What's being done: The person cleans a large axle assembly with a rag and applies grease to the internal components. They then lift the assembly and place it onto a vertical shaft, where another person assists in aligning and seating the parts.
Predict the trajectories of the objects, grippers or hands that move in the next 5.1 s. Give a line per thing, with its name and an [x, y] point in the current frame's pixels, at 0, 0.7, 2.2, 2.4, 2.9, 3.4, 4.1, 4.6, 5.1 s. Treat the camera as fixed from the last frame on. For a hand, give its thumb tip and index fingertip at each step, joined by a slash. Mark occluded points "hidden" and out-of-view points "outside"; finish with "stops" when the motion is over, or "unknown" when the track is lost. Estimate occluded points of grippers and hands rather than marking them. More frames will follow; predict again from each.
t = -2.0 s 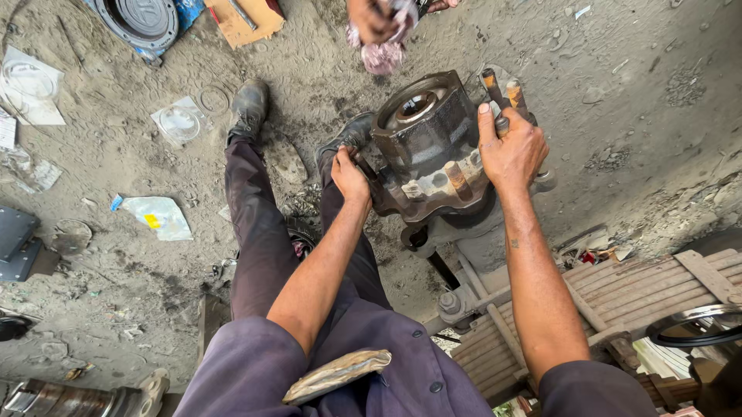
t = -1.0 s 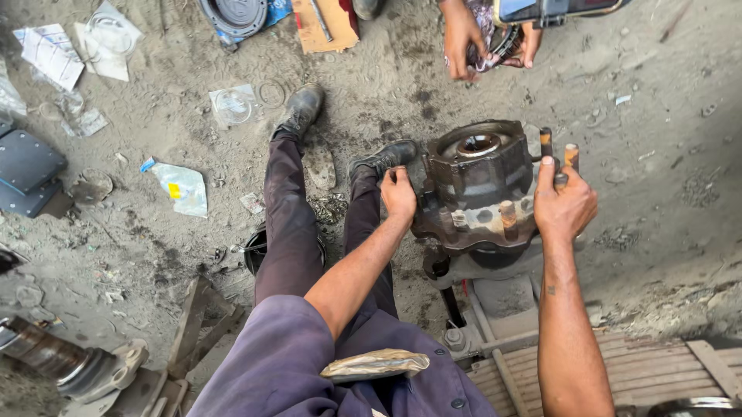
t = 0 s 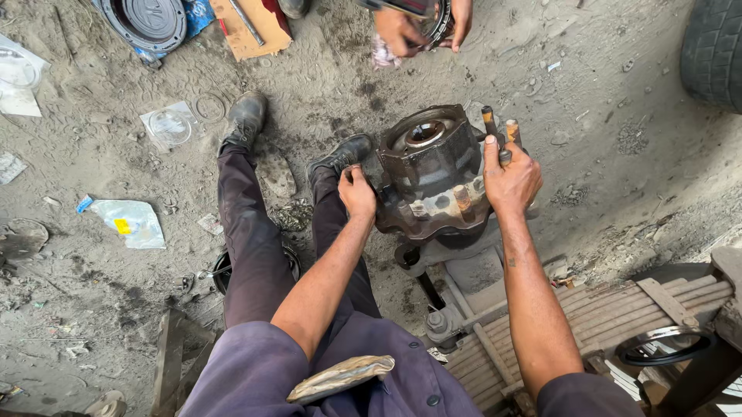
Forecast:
left hand: [355, 168]/[359, 167] [356, 168]/[358, 169] [357, 167]/[361, 170] [356, 167]/[361, 170] [357, 167]/[361, 170] [356, 167]/[358, 169] [352, 166]/[357, 166] [355, 167]/[359, 168] [344, 158]/[360, 167]
right hand: [489, 138]/[499, 162] [488, 137]/[499, 149] [490, 137]/[502, 147] [490, 136]/[502, 148] [490, 136]/[499, 152] [489, 136]/[499, 148] [489, 138]/[503, 146] [490, 139]/[504, 151] [491, 141]/[487, 169]

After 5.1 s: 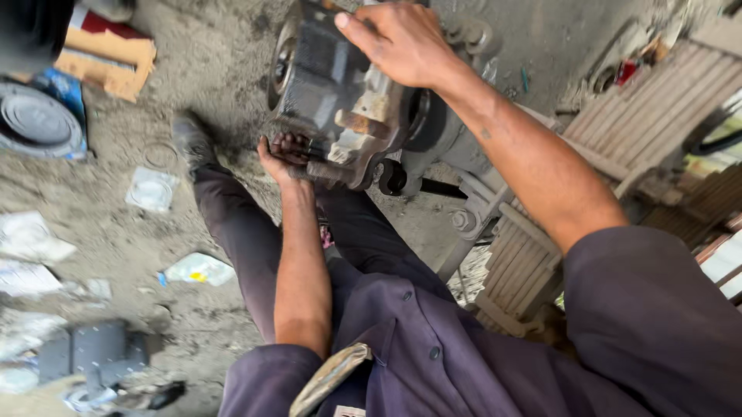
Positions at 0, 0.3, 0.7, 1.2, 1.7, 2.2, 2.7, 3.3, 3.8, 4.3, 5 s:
heavy studded wheel hub: [336, 98] [333, 95] [340, 82] [351, 97] [360, 96] [361, 99] [365, 108] stops
left hand: [259, 136]/[279, 133] [265, 127]/[277, 139] [271, 133]/[281, 150] [279, 146]/[287, 163] [281, 143]/[291, 163] [289, 145]/[302, 160] stops
right hand: [343, 24]/[375, 54] [352, 28]/[362, 54] [343, 18]/[352, 40] [375, 28]/[377, 50] [370, 13]/[388, 28] [369, 0]/[391, 15] [363, 5]/[384, 21] [369, 4]/[382, 13] [370, 2]/[386, 12] [370, 2]/[387, 15] [368, 2]/[382, 6]

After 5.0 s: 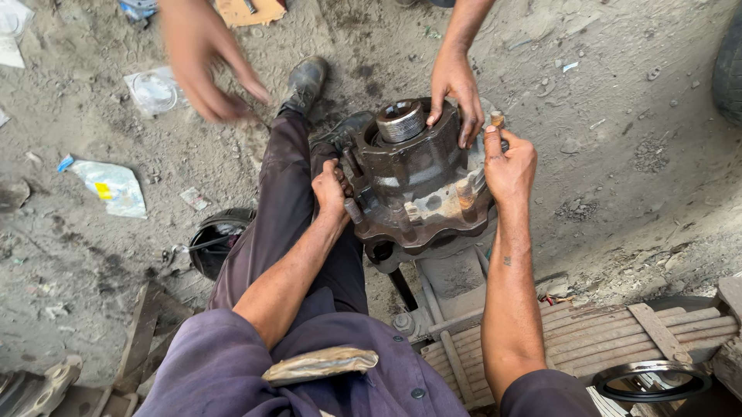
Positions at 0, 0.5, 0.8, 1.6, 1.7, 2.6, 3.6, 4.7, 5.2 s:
right hand: [490, 127]/[490, 136] [490, 127]/[490, 135] [490, 128]/[489, 137] [491, 125]/[489, 141] [490, 126]/[489, 138] [491, 126]/[488, 144] [492, 125]/[491, 134] [483, 133]/[474, 147] [493, 136]/[487, 146]

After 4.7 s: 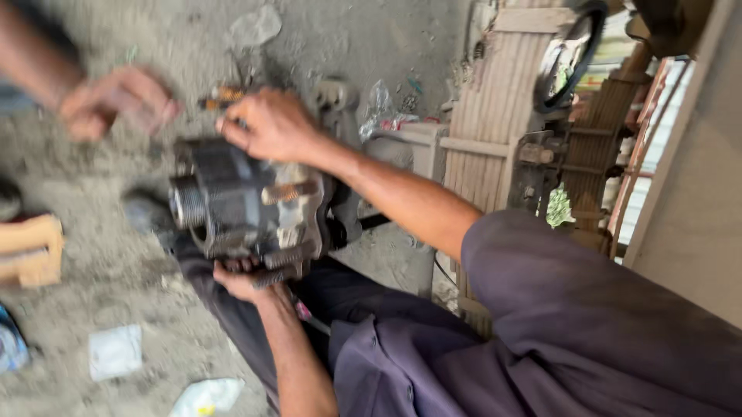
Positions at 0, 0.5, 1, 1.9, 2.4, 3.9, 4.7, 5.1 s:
left hand: [216, 265]/[234, 274] [214, 261]/[231, 270] [216, 264]/[230, 257] [214, 257]/[234, 261] [215, 257]/[234, 261] [215, 254]/[235, 258] [214, 255]/[235, 259] [213, 253]/[232, 246]
right hand: [223, 125]/[240, 135] [224, 127]/[239, 130] [212, 138]/[211, 136] [208, 123]/[247, 123] [209, 123]/[235, 122] [210, 120]/[235, 114] [215, 130]/[241, 121] [229, 135]/[240, 116]

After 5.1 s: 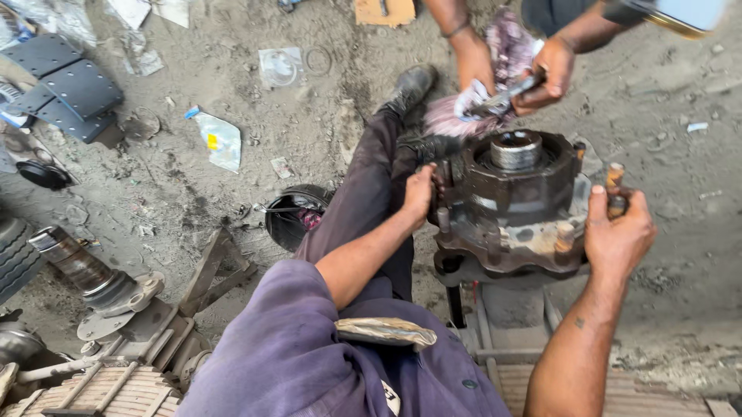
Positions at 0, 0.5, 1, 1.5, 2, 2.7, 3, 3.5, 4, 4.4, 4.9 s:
heavy studded wheel hub: [514, 206] [527, 194] [527, 194] [527, 194] [527, 194] [527, 194] [527, 194] [527, 194] [527, 194] hidden hidden
left hand: [432, 165]/[439, 180] [409, 152]/[413, 152] [307, 112]/[321, 112] [132, 137]/[153, 138] [148, 168]/[174, 175] [61, 139]/[65, 130] [105, 182]/[109, 174] [53, 107]/[53, 101] [125, 156]/[138, 164] [276, 202]/[281, 205] [299, 213]/[314, 217]
right hand: [597, 191]/[612, 198] [606, 233]/[632, 232] [311, 140]/[315, 126] [186, 49]/[189, 39] outside outside outside [23, 73]/[33, 75] [45, 109]/[51, 111] [64, 114]/[63, 118] [50, 111]/[48, 115]

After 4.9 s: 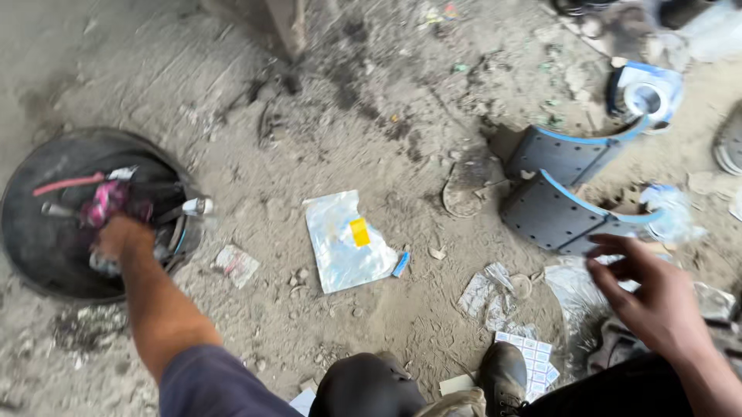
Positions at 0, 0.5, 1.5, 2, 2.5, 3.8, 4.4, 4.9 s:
dark pink patterned rag: [111, 204] [313, 171] [707, 196] [659, 184] [653, 182] [624, 214] [605, 215] [506, 211]
thick metal ring: hidden hidden hidden hidden outside [345, 242] [351, 236] [371, 248]
left hand: [151, 204]/[120, 214] [339, 191]/[317, 174] unknown
right hand: [594, 269]/[597, 245] [510, 259]/[490, 230] outside/[730, 162] [705, 173]/[677, 147] [706, 168]/[674, 151] [669, 187]/[643, 181] [666, 175]/[605, 161] [507, 201]/[483, 204]

